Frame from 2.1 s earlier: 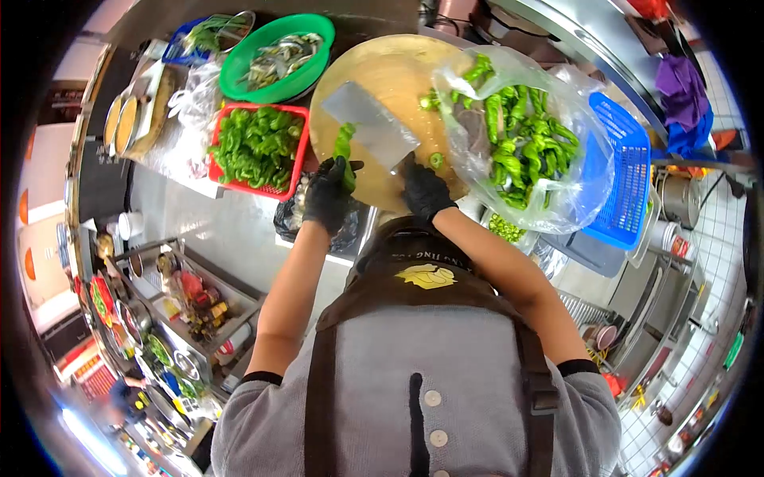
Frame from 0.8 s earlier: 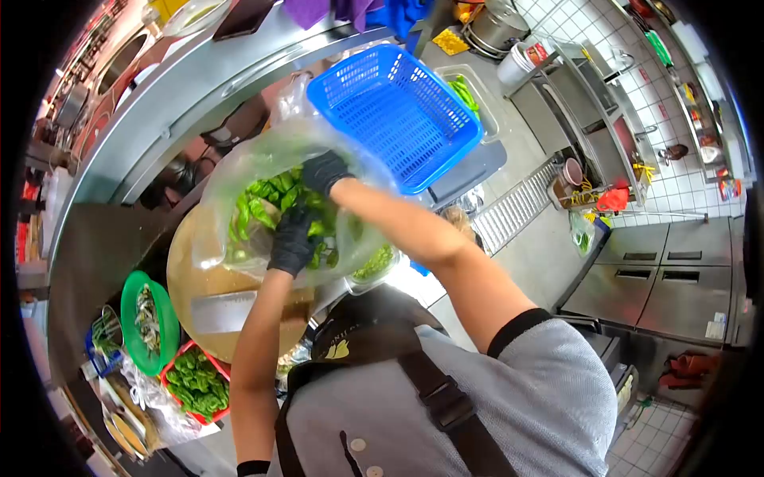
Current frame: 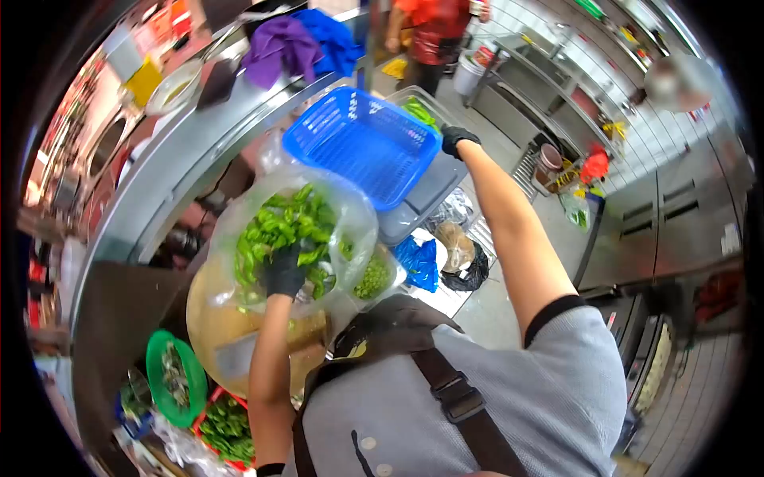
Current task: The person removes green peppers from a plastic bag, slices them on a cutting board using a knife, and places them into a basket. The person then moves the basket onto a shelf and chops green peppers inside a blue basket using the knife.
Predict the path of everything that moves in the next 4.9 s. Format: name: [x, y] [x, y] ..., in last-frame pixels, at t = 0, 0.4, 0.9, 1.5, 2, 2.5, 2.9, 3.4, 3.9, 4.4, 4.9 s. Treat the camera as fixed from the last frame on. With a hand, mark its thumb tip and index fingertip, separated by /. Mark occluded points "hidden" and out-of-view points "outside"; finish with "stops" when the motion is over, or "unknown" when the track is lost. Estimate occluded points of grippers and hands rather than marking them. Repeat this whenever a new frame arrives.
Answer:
steel cleaver: [242, 355] [242, 355] [242, 355] [242, 355] [242, 355] [242, 355] [242, 355] [242, 355] [242, 355] [242, 355] [252, 341]
curved green pepper: hidden hidden hidden hidden hidden hidden hidden hidden [265, 264] [227, 353] [252, 391]
long green pepper: hidden hidden hidden hidden hidden hidden hidden hidden [281, 248] [274, 351] [281, 390]
left hand: [300, 262]/[297, 243] [263, 257]/[261, 235] [307, 259]/[313, 239] [261, 255]/[262, 234] [263, 250]/[258, 231] [233, 260]/[232, 255] [255, 251]/[235, 243] [256, 265]/[253, 255] [256, 257]/[258, 251] [245, 351]/[233, 342] [263, 394]/[250, 390]
right hand: [446, 136]/[446, 129] [330, 233]/[319, 223] [310, 215]/[304, 207] [302, 207]/[294, 198] [295, 242]/[287, 236] [311, 211]/[308, 198] [304, 204]/[302, 201] [300, 206]/[289, 204] [289, 225]/[275, 237] [284, 353]/[281, 340] [294, 364]/[284, 351]

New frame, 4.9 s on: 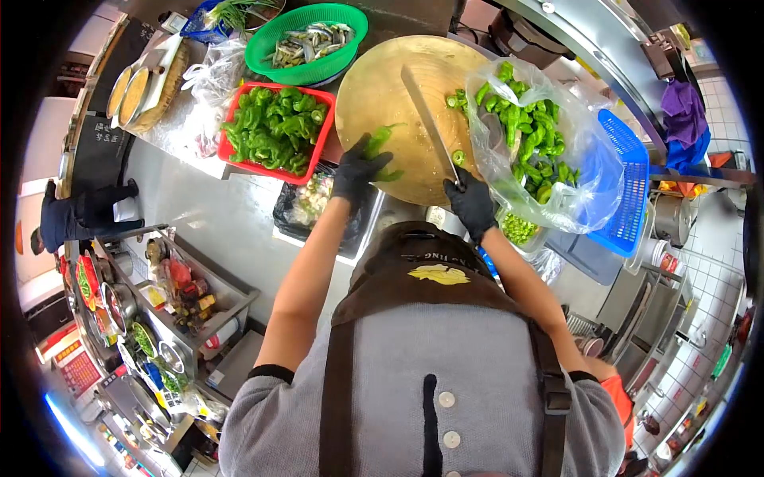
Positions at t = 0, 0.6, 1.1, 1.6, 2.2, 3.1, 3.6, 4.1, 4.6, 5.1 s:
steel cleaver: [430, 123] [399, 124] [388, 119] [421, 116] [391, 134] [418, 144] [418, 142] [466, 146] [451, 156] [401, 156]
curved green pepper: [380, 140] [388, 140] [386, 139] [391, 124] [380, 126] [335, 150] [310, 168] hidden hidden hidden
left hand: [389, 156]/[373, 136] [394, 155]/[379, 141] [390, 153]/[381, 144] [389, 142]/[375, 126] [374, 141]/[364, 134] [348, 152]/[336, 144] [321, 184]/[322, 175] [392, 129]/[391, 119] [347, 137]/[352, 112] [305, 146]/[297, 133]
right hand: [445, 185]/[449, 167] [422, 181]/[424, 167] [409, 171]/[411, 165] [446, 182]/[449, 169] [411, 185]/[418, 178] [432, 227]/[439, 188] [432, 225]/[438, 189] [465, 240]/[476, 215] [446, 245]/[460, 209] [413, 228]/[427, 185]

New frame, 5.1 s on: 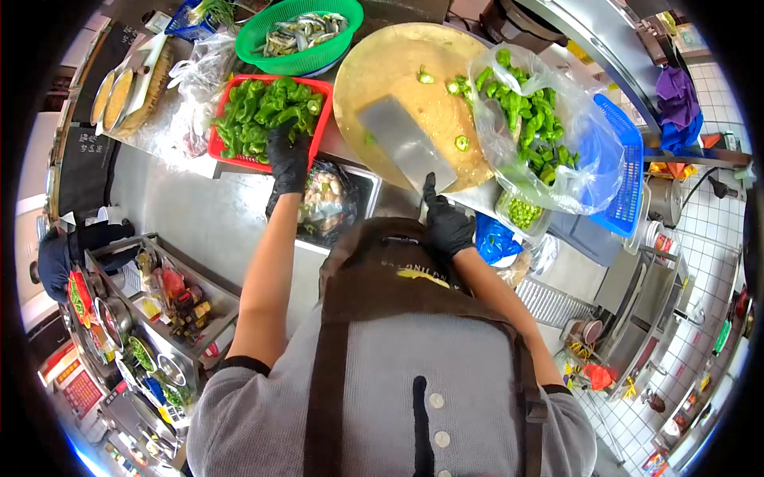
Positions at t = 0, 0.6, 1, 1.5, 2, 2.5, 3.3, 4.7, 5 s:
steel cleaver: [406, 143] [392, 103] [390, 109] [392, 105] [392, 105] [422, 113] [491, 138] [411, 160] [362, 189]
bunch of green pepper stem ends: [457, 86] [457, 86] [457, 86] [476, 101] [472, 93] [376, 48] [414, 126] [403, 132] [331, 183]
left hand: [304, 136]/[295, 122] [265, 122]/[259, 107] [413, 119]/[415, 98] [473, 122]/[471, 80] [468, 102]/[477, 95] [393, 51]/[385, 37] [423, 133]/[414, 107] [417, 153]/[412, 136] [341, 194]/[335, 187]
right hand: [422, 216]/[435, 171] [426, 167]/[422, 132] [452, 153]/[466, 134] [498, 140]/[509, 121] [486, 142]/[488, 128] [463, 179]/[467, 148] [507, 195]/[507, 186] [434, 210]/[430, 227] [392, 251]/[391, 255]

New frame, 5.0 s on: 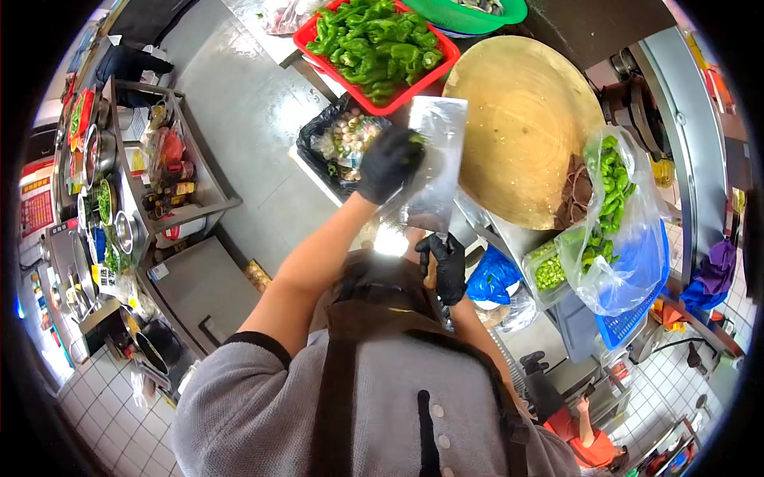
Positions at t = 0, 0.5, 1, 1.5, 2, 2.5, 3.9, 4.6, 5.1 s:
steel cleaver: [432, 165] [543, 103] stops
red basket of cut green peppers: [375, 50] [375, 50] [374, 44] [368, 56] [265, 133] [243, 101] [313, 22] [300, 23] [216, 17]
left hand: [416, 156]/[418, 145] [330, 113]/[330, 106] [266, 208]/[264, 203] [230, 293]/[229, 291] [200, 276]/[199, 272] [169, 229]/[174, 226] [187, 177]/[190, 178] [190, 170]/[194, 172] [170, 105]/[173, 101]
right hand: [428, 243]/[424, 246] [528, 165]/[543, 160] [397, 80]/[389, 75] [378, 107]/[392, 78] [279, 191]/[286, 166] [250, 137]/[253, 134] [292, 32]/[290, 31] [289, 44]/[284, 45] [217, 125]/[220, 123]

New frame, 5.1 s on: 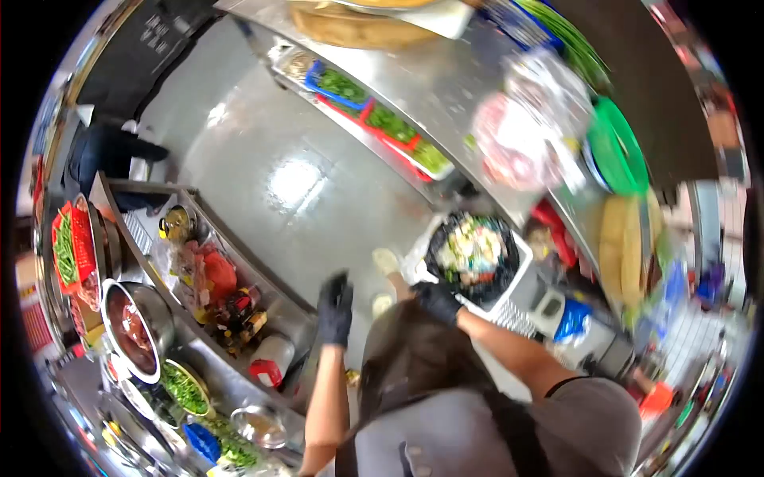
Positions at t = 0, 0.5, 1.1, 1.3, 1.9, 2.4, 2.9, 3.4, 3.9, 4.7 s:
clear plastic bag of green peppers: [668, 280] [668, 280] [668, 280] [668, 280] [668, 280] [668, 280] [674, 308] [671, 305] [675, 282] [660, 288]
left hand: [351, 287]/[344, 275] outside [640, 472]/[647, 469] [650, 465]/[655, 464] unknown
right hand: [416, 295]/[412, 289] [514, 378]/[520, 369] [540, 416]/[540, 412] [545, 422]/[548, 416] [586, 392]/[588, 388] [661, 353]/[669, 349] [692, 308]/[699, 299] [706, 309]/[709, 305] [680, 334]/[689, 327] [655, 353]/[650, 352]

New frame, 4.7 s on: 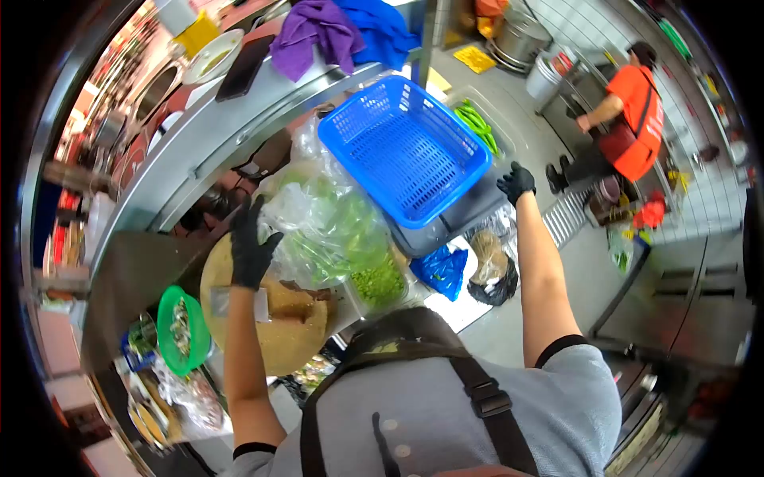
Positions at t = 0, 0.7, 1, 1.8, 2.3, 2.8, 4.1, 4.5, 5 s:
clear plastic tub of long green peppers: [480, 126] [522, 84] [421, 123] [307, 213] [298, 235] [304, 235] stops
left hand: [278, 234]/[260, 200] [275, 290]/[263, 273] [307, 280]/[275, 259] [331, 377]/[316, 370] [321, 437]/[312, 436] outside outside [412, 469]/[415, 466] outside
right hand: [512, 163]/[509, 168] [557, 136]/[555, 130] [490, 148]/[484, 148] [364, 246]/[352, 231] [365, 309]/[358, 299] [312, 436]/[313, 435] [336, 396]/[338, 397] [358, 374]/[359, 374] [353, 373]/[353, 373]

